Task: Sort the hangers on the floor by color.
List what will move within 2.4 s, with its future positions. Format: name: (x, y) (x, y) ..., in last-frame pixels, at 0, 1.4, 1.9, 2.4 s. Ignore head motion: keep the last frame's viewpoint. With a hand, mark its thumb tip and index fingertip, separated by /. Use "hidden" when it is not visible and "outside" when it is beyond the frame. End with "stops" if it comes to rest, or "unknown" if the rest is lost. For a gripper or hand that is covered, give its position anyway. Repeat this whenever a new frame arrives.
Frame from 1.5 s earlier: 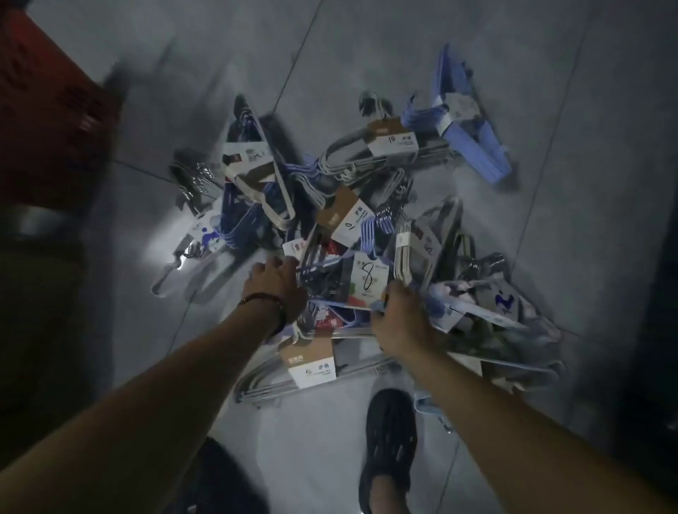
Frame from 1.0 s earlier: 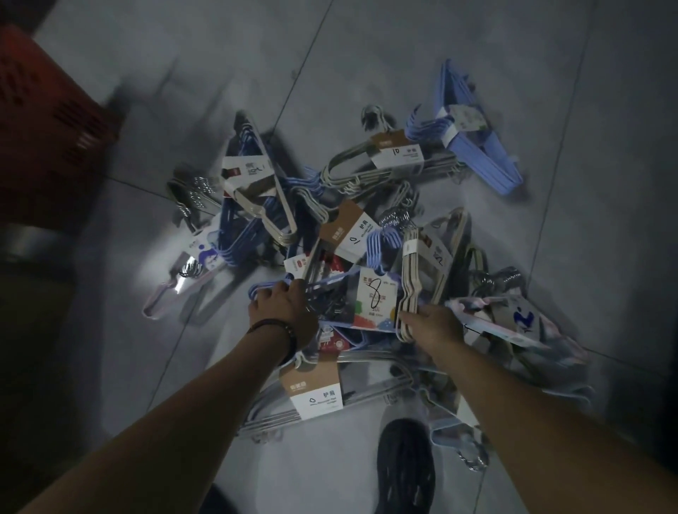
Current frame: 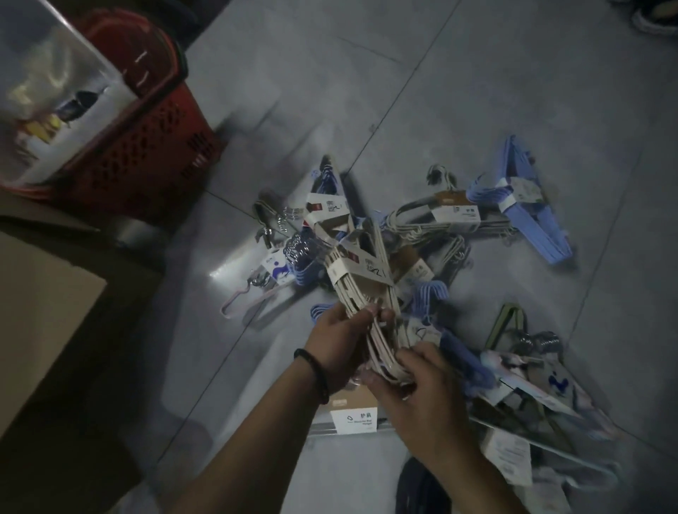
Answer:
beige hanger bundle with white label: (360, 286) (190, 376) (198, 367) (203, 361)
left hand: (371, 312)/(378, 309) (175, 409)/(171, 399) unknown
right hand: (365, 374)/(382, 372) (257, 378)/(257, 364) (321, 245)/(338, 232) (332, 248)/(341, 236)

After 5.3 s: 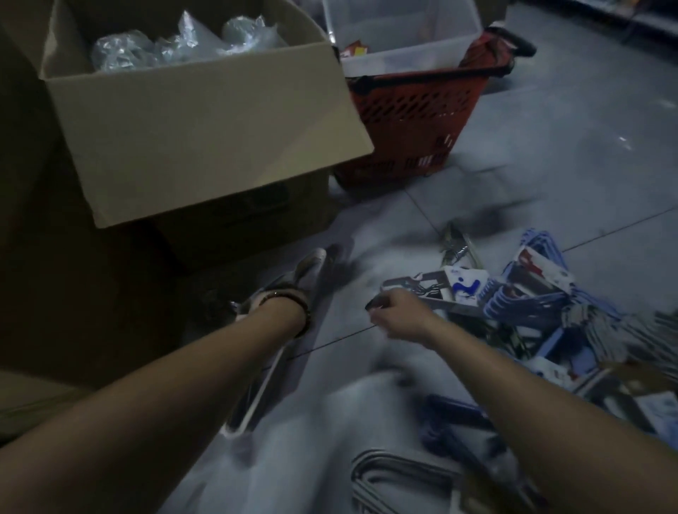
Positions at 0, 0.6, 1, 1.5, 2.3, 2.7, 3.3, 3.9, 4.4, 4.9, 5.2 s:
beige hanger bundle with white label: (278, 299) (270, 320) stops
blue hanger bundle with red and white label: (540, 273) (546, 273) (543, 272) (524, 187) (532, 224) (398, 319) (303, 458) (291, 475) (293, 454) stops
blue hanger bundle with colorful label marked 8: (575, 439) (575, 439) (575, 439) (575, 439) (575, 439) (575, 439) (575, 439) (575, 439) (674, 505) (655, 492) (656, 484)
left hand: (319, 289)/(315, 307) (464, 306)/(454, 287) (470, 307)/(474, 300) (492, 219)/(505, 244) (585, 274)/(602, 280) (500, 471)/(469, 413) outside outside/(251, 499) (608, 465)/(564, 436) (622, 451)/(570, 430) (624, 436)/(575, 418)
right hand: (374, 314)/(368, 317) (502, 324)/(510, 302) (496, 313)/(509, 307) (544, 284)/(550, 278) outside (641, 406)/(564, 381) outside outside outside outside outside

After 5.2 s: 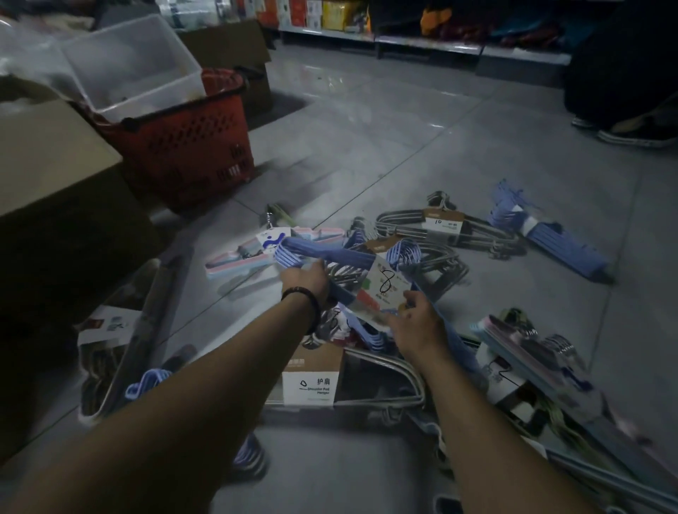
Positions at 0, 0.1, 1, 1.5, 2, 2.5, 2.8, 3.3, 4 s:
blue hanger bundle with red and white label: (150, 387) (150, 387) (150, 387) (150, 387) outside (136, 484) (126, 478) (77, 507) (45, 501)
blue hanger bundle with colorful label marked 8: (381, 290) (368, 287) (265, 301) (202, 384) (163, 456) (225, 433) (307, 493) outside outside
left hand: (322, 261)/(309, 269) (306, 253)/(296, 265) (129, 280)/(141, 297) (90, 349)/(107, 357) (89, 506)/(103, 504) outside (111, 502)/(95, 492) (114, 491)/(101, 469) (260, 419)/(255, 418)
right hand: (384, 312)/(404, 295) (383, 308)/(395, 295) (270, 341)/(272, 318) (167, 388)/(194, 404) (134, 446)/(169, 474) (214, 424)/(231, 455) (295, 474)/(317, 480) outside/(312, 500) (354, 379)/(373, 364)

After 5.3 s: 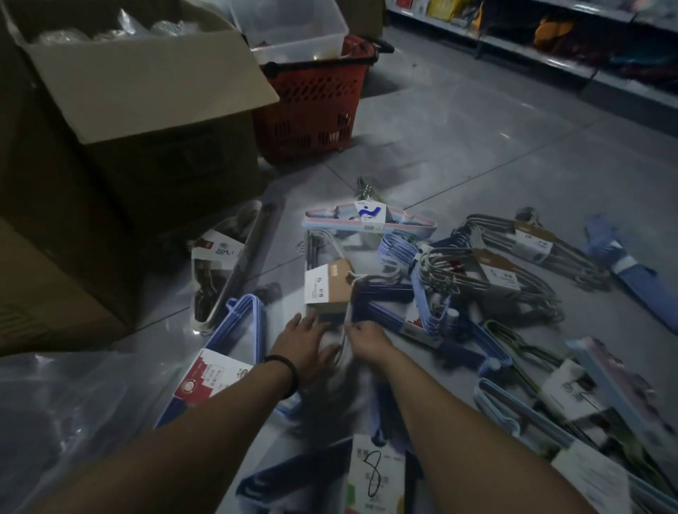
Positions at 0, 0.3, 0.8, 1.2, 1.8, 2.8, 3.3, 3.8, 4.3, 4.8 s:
gray hanger bundle with brown and white label: (328, 285) (325, 285) (301, 291) stops
blue hanger bundle with red and white label: (418, 278) (419, 278) (435, 283) (452, 232) (429, 179) (270, 257) (219, 339) (215, 296) (214, 317) (218, 377)
left hand: (338, 342)/(328, 325) (326, 365)/(344, 332) (324, 351)/(328, 315) (354, 345)/(338, 328) (370, 251)/(376, 271) (239, 238)/(247, 243) (200, 348)/(205, 333) (146, 222)/(209, 255) (105, 256)/(146, 321) (182, 414)/(188, 390)
right hand: (348, 321)/(345, 339) (419, 320)/(429, 299) (450, 342)/(459, 331) (459, 273)/(458, 269) (508, 133)/(506, 162) (347, 236)/(338, 238) (283, 373)/(290, 381) (275, 352)/(278, 325) (277, 356)/(284, 343) (274, 422)/(279, 401)

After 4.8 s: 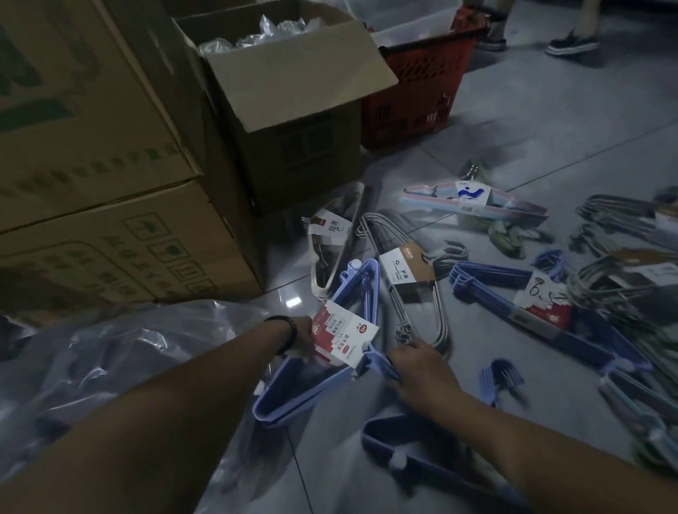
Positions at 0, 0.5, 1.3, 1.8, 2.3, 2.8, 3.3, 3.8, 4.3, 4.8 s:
blue hanger bundle with red label marked 6.5: (543, 301) (543, 301) (541, 311) (530, 275) (460, 194) (367, 225) (347, 300) (347, 314) stops
left hand: (317, 360)/(317, 342) (349, 303)/(337, 289) (483, 344)/(471, 324) (491, 315)/(474, 305) (458, 191)/(449, 212) (350, 206)/(355, 217) (323, 312)/(334, 299) (328, 314)/(330, 303) (397, 288)/(405, 266) (448, 314)/(443, 305)
right hand: (392, 379)/(396, 362) (440, 292)/(447, 299) (536, 353)/(565, 344) (546, 284)/(555, 288) (461, 235)/(466, 234) (444, 206)/(458, 204) (412, 312)/(415, 327) (410, 336)/(413, 350) (451, 307)/(463, 320) (558, 316)/(574, 304)

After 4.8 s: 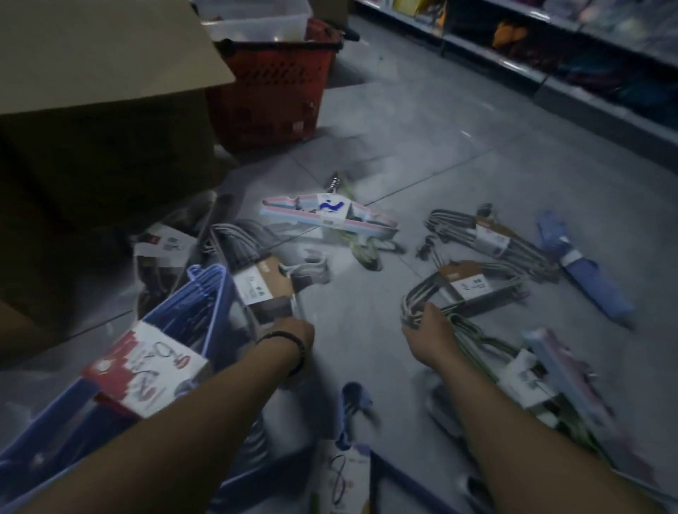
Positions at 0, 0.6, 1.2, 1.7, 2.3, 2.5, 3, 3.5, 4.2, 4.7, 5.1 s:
gray hanger bundle with brown and white label: (263, 283) (308, 284) (322, 281) (317, 286) stops
gray hanger bundle with brown label marked 10: (466, 281) (465, 281) (437, 290) (452, 226) (329, 174) (311, 167) (295, 153) (322, 194) (318, 277) stops
left hand: (302, 340)/(299, 328) (311, 353)/(315, 362) (324, 360)/(324, 358) (342, 307)/(339, 304) (302, 231)/(319, 280) (280, 193)/(323, 233) (289, 184)/(280, 175) (282, 201)/(292, 170) (300, 294)/(296, 250) (312, 312)/(304, 276) (311, 314)/(287, 271)
right hand: (401, 329)/(416, 315) (385, 331)/(414, 307) (398, 353)/(404, 349) (473, 194)/(476, 217) (515, 101)/(493, 121) (469, 115)/(443, 137) (404, 203)/(376, 228) (501, 124)/(396, 160) (391, 278)/(379, 274) (373, 279)/(389, 272) (350, 317)/(344, 316)

